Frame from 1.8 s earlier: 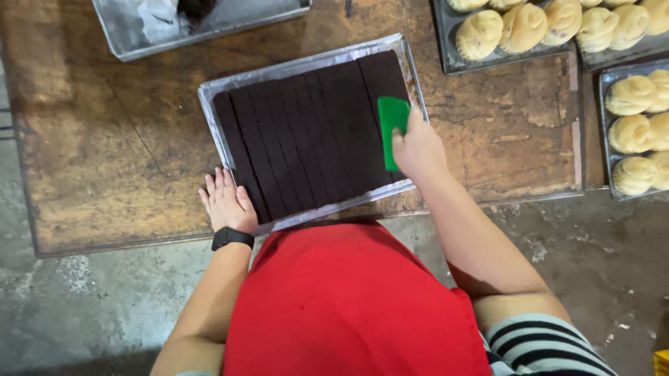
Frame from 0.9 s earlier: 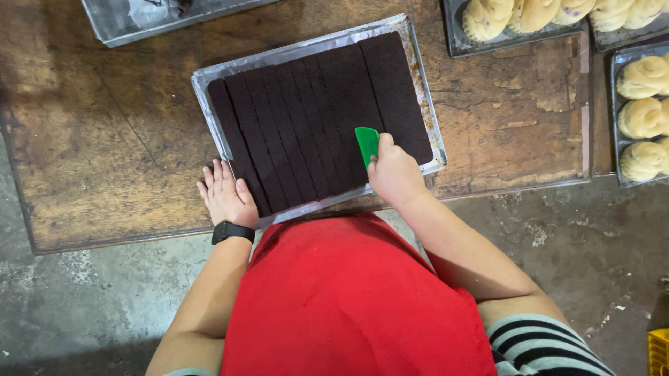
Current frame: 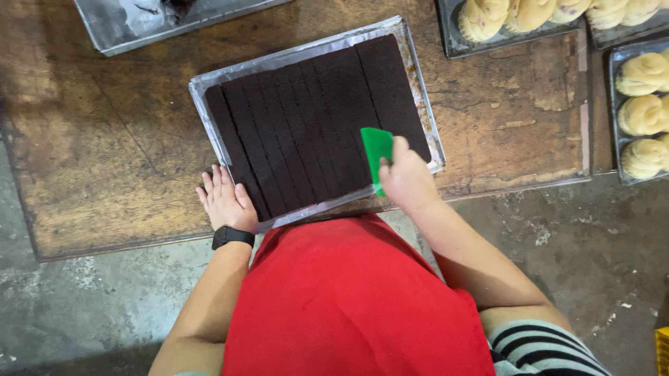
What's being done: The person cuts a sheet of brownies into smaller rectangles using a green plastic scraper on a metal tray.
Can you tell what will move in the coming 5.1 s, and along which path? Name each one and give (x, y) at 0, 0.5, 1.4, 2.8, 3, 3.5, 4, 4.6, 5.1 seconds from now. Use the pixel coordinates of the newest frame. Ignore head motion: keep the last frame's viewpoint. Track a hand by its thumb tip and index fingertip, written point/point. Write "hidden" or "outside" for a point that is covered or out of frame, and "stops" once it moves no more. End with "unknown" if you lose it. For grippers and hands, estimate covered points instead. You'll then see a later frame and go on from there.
green plastic scraper: (376, 155) (361, 143) (364, 140) (348, 70) (345, 66) (350, 87) (387, 144) (383, 136) (373, 123)
right hand: (385, 158)/(395, 147) (368, 157)/(374, 145) (369, 155)/(377, 138) (351, 85)/(358, 70) (350, 79)/(356, 63) (359, 101)/(361, 87) (394, 146)/(407, 134) (389, 149)/(401, 137) (378, 141)/(385, 131)

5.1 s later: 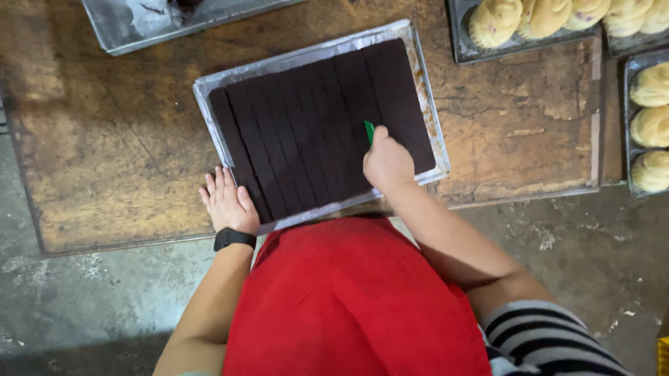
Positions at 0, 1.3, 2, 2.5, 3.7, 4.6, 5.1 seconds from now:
green plastic scraper: (369, 133) (370, 115) (363, 68) (363, 95) (435, 117) (413, 150) (412, 150)
right hand: (374, 150)/(381, 141) (373, 131)/(382, 116) (365, 84)/(375, 67) (368, 107)/(374, 92) (436, 115)/(444, 96) (420, 154)/(430, 133) (418, 154)/(429, 141)

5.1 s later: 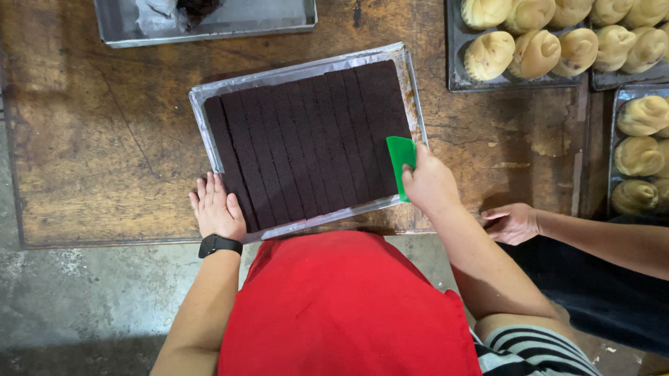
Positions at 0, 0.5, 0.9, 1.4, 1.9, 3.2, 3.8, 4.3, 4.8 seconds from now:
green plastic scraper: (400, 162) (399, 156) (394, 146) (402, 154) (395, 123) (388, 81) (424, 142) (425, 167) (421, 162)
left hand: (232, 196)/(216, 174) (234, 194)/(217, 172) (234, 194)/(217, 172) (237, 199)/(220, 179) (240, 201)/(222, 179) (243, 205)/(225, 184) (238, 204)/(221, 183) stops
right hand: (406, 166)/(417, 154) (404, 163)/(415, 151) (396, 158)/(406, 149) (403, 166)/(412, 156) (396, 136)/(405, 124) (391, 87)/(397, 73) (426, 149)/(439, 126) (430, 172)/(444, 162) (425, 167)/(440, 159)

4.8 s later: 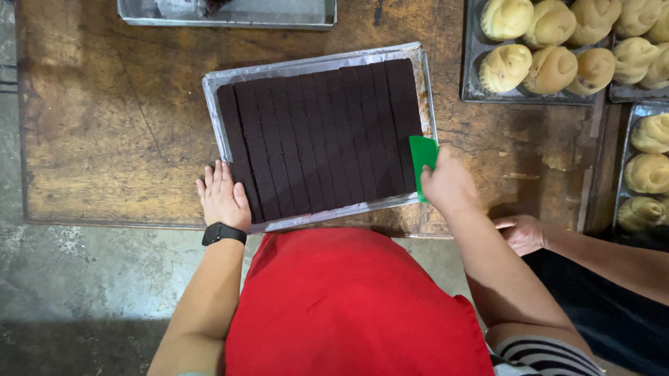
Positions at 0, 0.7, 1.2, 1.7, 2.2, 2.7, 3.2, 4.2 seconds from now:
green plastic scraper: (422, 162) (418, 151) (419, 126) (414, 114) (421, 84) (417, 71) (414, 66) (456, 97)
right hand: (425, 167)/(441, 161) (418, 161)/(429, 152) (419, 139)/(433, 128) (415, 127)/(427, 115) (420, 98)/(432, 88) (418, 77)/(430, 65) (413, 80)/(425, 69) (459, 99)/(468, 81)

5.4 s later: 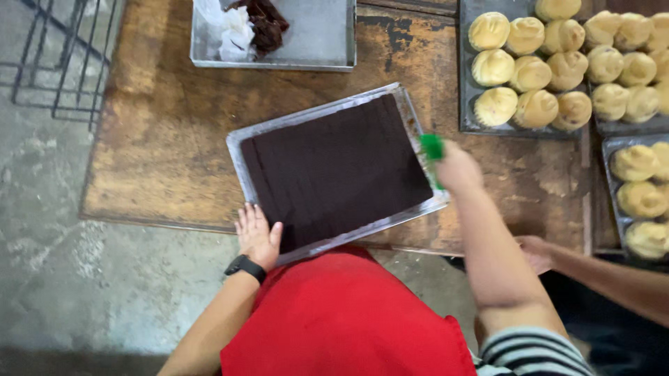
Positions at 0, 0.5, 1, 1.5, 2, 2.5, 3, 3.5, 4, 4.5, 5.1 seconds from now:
green plastic scraper: (432, 151) (465, 276) (431, 318) (435, 292) (430, 282) (426, 285) (384, 262) (400, 287) (391, 285) (400, 286) (386, 255)
metal tray of brownies: (337, 172) (388, 178) (378, 200) (386, 208) (377, 191) stops
left hand: (279, 222)/(254, 202) (284, 171)/(283, 140) (284, 224)/(272, 182) (304, 266)/(289, 255) (315, 282)/(303, 223) (308, 275)/(298, 216) (313, 262)/(310, 214) (309, 261)/(308, 215) (309, 263)/(307, 215) (314, 271)/(305, 214) (314, 269)/(305, 212)
right hand: (437, 157)/(443, 149) (463, 279)/(477, 276) (442, 321)/(435, 313) (443, 294)/(433, 285) (431, 281)/(435, 270) (428, 290)/(442, 278) (385, 270)/(399, 259) (399, 312)/(390, 288) (389, 307)/(380, 285) (400, 308)/(393, 284) (387, 264)/(399, 253)

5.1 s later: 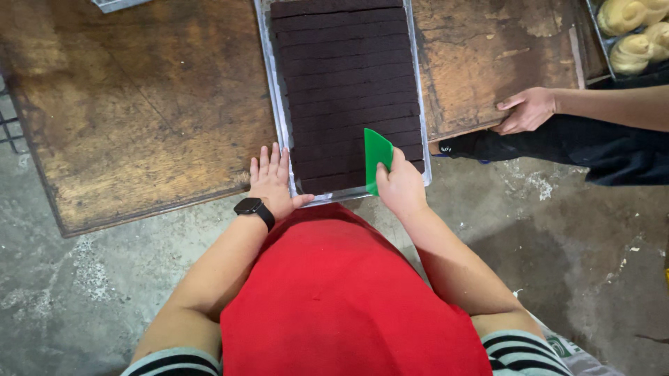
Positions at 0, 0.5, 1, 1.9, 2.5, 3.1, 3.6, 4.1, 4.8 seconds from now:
green plastic scraper: (376, 158) (367, 145) (365, 142) (366, 136) (357, 115) (354, 81) (353, 78) (348, 41) (346, 20)
left hand: (313, 199)/(282, 148) (312, 202)/(285, 151) (291, 171)/(270, 137) (284, 164)/(267, 129) stops
right hand: (380, 165)/(389, 151) (369, 159)/(379, 148) (370, 159)/(377, 149) (366, 152)/(373, 140) (360, 126)/(368, 120) (355, 94)/(365, 88) (354, 95)/(362, 84) (352, 52)/(358, 44) (346, 33)/(356, 26)

